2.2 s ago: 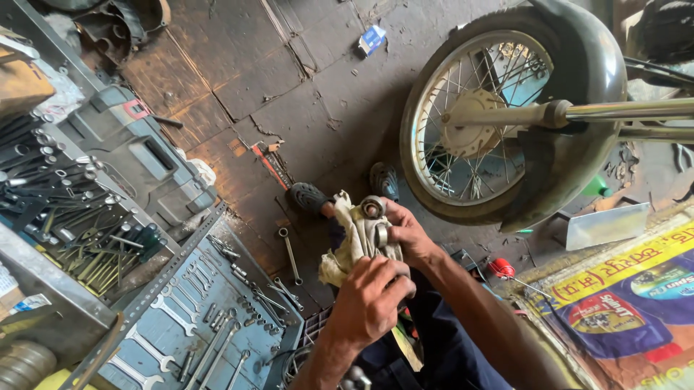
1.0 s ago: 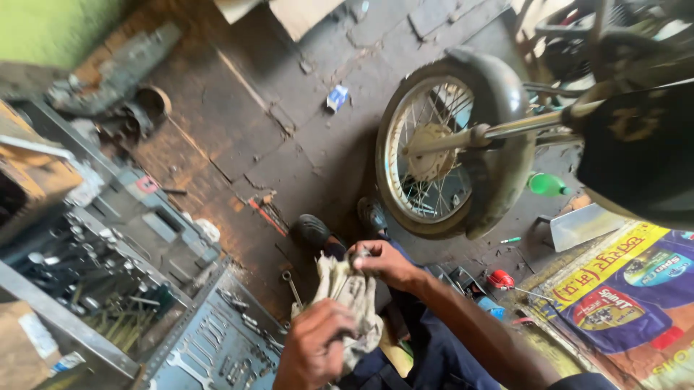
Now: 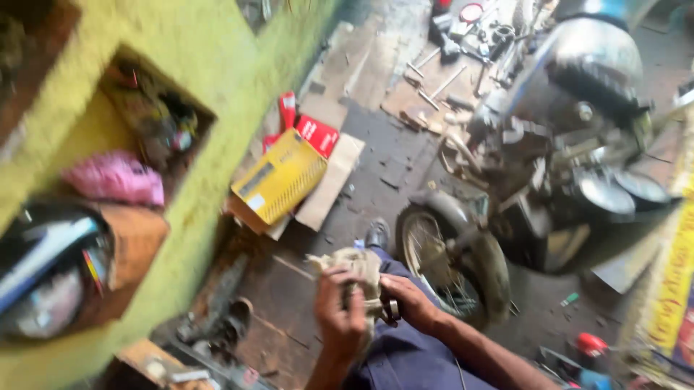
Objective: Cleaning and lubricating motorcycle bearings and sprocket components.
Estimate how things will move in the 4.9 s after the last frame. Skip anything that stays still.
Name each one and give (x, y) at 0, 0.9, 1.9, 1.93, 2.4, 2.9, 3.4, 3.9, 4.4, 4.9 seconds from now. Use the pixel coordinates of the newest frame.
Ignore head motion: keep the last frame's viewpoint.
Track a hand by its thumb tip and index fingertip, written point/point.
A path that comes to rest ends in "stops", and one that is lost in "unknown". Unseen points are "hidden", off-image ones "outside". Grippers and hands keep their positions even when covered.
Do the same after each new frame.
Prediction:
dirty off-white rag: (356, 276) outside outside outside outside outside outside outside outside outside
shiny steel ball bearing: (391, 311) hidden hidden hidden hidden hidden hidden outside hidden hidden
left hand: (351, 295)/(355, 282) outside outside outside outside outside outside outside outside outside
right hand: (383, 285)/(364, 289) outside outside outside outside outside outside outside outside outside

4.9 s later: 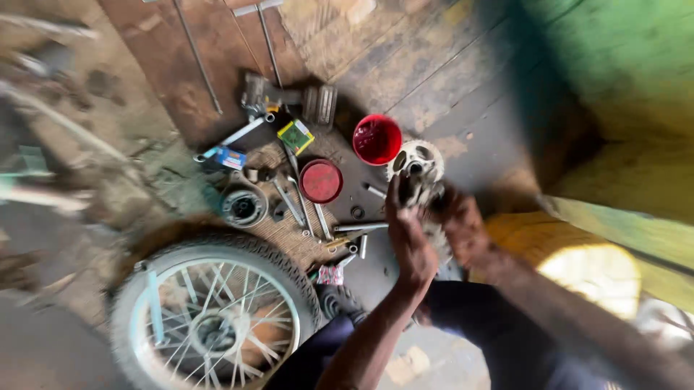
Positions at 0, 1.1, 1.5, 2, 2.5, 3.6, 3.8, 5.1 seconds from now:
dirty off-white rag: (423, 206) (457, 253) (448, 257) (440, 261) (458, 232) (468, 240) (462, 245) (480, 248)
open steel ball bearing: hidden (435, 212) (459, 173) (471, 131) stops
left hand: (400, 209)/(395, 170) (434, 211)/(443, 198) (461, 201)/(468, 178) (436, 248)/(444, 237) (465, 251)/(454, 230) (469, 261)/(457, 228) (461, 267)/(452, 233) (471, 272)/(469, 255)
right hand: (420, 214)/(420, 191) (475, 230)/(463, 222) (470, 243)/(464, 236) (468, 242)/(462, 239) (463, 239)/(453, 231) (493, 243)/(471, 231) (482, 244)/(463, 234) (470, 235)/(461, 230)

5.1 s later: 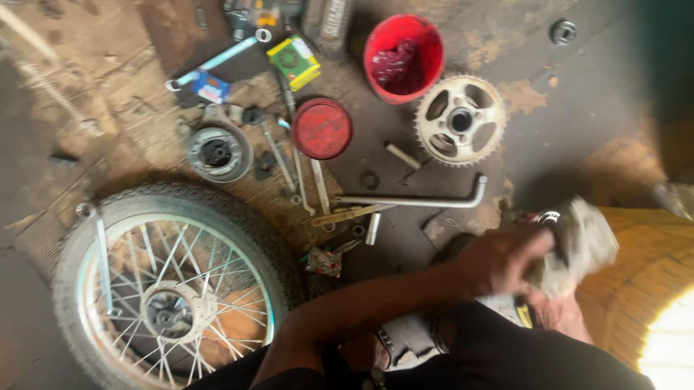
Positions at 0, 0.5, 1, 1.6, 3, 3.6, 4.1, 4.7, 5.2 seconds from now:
dirty off-white rag: (573, 247) (551, 235) (548, 246) (495, 199) (517, 199) (504, 187) (506, 200) (529, 213) (502, 224)
shiny steel ball bearing: hidden hidden hidden (544, 225) hidden hidden (535, 256) (528, 259) (528, 253)
left hand: (553, 286)/(552, 255) (546, 275)/(558, 228) (534, 264)/(551, 231) (481, 204)/(476, 191) (496, 195)/(521, 191) (499, 214)/(510, 194) (504, 198)/(520, 184) (498, 243)/(544, 200) (505, 282)/(528, 276)
right hand: (552, 227)/(535, 218) (581, 244)/(555, 219) (580, 239)/(569, 228) (570, 225)/(537, 223) (511, 273)/(515, 256) (526, 273)/(501, 253) (510, 275)/(535, 237) (518, 290)/(527, 246) (512, 306)/(517, 258)

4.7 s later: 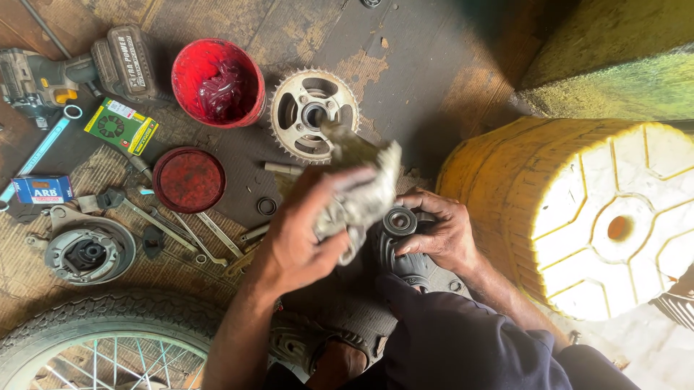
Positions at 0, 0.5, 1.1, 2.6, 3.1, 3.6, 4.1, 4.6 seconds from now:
dirty off-white rag: (358, 190) (359, 202) (341, 190) (381, 200) (386, 178) (369, 171) (389, 178) (375, 171)
shiny steel ball bearing: (399, 221) (400, 214) (401, 206) hidden hidden (391, 187) (394, 189) (397, 191)
left hand: (347, 229)/(363, 174) (385, 253)/(397, 241) (314, 183)/(317, 173) (373, 221)/(374, 190) (402, 201)/(381, 165) (370, 190)/(364, 166) (388, 193)/(379, 178) (372, 195)/(365, 179)
right hand: (399, 254)/(396, 208) (402, 271)/(393, 222) (391, 233)/(395, 183) (391, 222)/(384, 212) (387, 213)/(388, 202) (395, 194)/(390, 180) (397, 199)/(395, 190) (400, 197)/(396, 177)

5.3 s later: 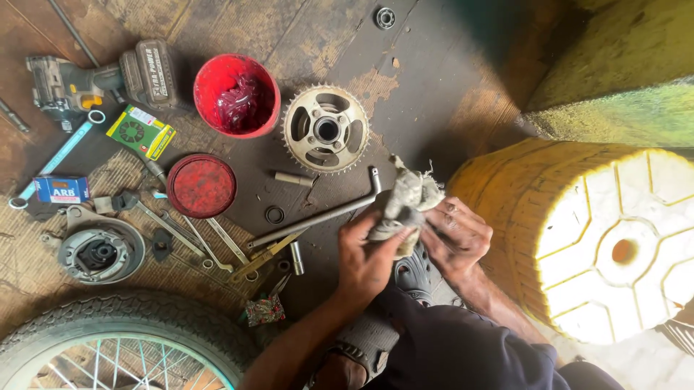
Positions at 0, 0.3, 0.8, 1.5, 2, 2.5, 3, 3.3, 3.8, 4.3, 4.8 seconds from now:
dirty off-white rag: (406, 204) (398, 198) (386, 196) (396, 198) (363, 179) (369, 184) (379, 185) (419, 204) (383, 189) (418, 218) (388, 193)
shiny steel ball bearing: (416, 219) (420, 227) (415, 213) (421, 214) (419, 223) (413, 232) (418, 205) (412, 214) (402, 230) (423, 212) (443, 194)
small steel ball bearing: hidden hidden hidden hidden (427, 238) (430, 233) (433, 228) (426, 237) (415, 252) hidden hidden
left hand: (406, 230)/(405, 216) (395, 216)/(396, 198) (394, 211)/(393, 197) (399, 218)/(398, 198) (352, 211)/(353, 179) (357, 216)/(354, 173) (380, 227)/(362, 175) (434, 252)/(429, 218) (378, 195)/(362, 170) (416, 229)/(408, 218) (415, 224)/(386, 181)
right hand: (416, 217)/(423, 205) (424, 226)/(429, 214) (402, 220)/(409, 201) (412, 226)/(411, 206) (428, 223)/(422, 208) (421, 231)/(413, 224) (430, 205)/(415, 198) (423, 221)/(411, 219) (412, 229)/(396, 231) (418, 225)/(404, 227) (451, 204)/(422, 195)

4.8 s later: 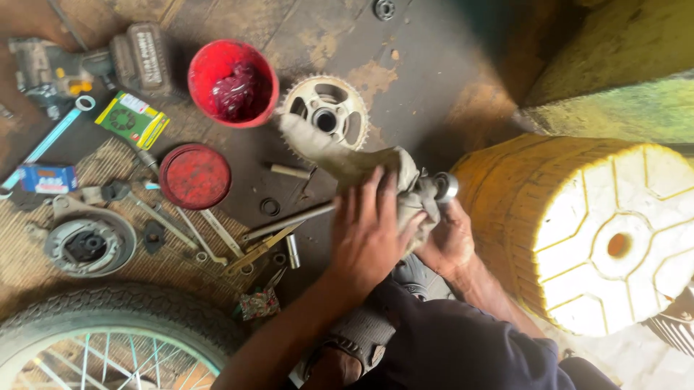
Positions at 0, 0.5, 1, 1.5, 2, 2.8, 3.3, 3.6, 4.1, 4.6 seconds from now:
dirty off-white rag: (390, 184) (377, 193) (441, 228) (438, 211) (427, 189) (408, 201) (394, 232) (386, 245) (394, 250) (418, 269)
shiny steel ball bearing: (445, 186) (449, 202) (447, 191) (446, 183) (443, 192) (422, 190) (393, 201) (382, 215) (385, 227) (403, 230)
left hand: (418, 216)/(389, 172) (418, 223)/(408, 206) (457, 227)/(446, 202) (430, 211)/(414, 202) (426, 233)/(418, 225) (415, 240)/(410, 225) (334, 307)/(333, 298) (297, 378)/(302, 352) (275, 348)/(277, 337) (288, 304)/(292, 302)
right hand: (453, 197)/(423, 188) (457, 211)/(434, 208) (446, 203)/(430, 199) (461, 193)/(443, 194) (448, 199)/(448, 198) (429, 193)/(423, 191) (396, 200)/(396, 202) (388, 215)/(385, 215) (390, 227)/(389, 225) (423, 246)/(417, 247)

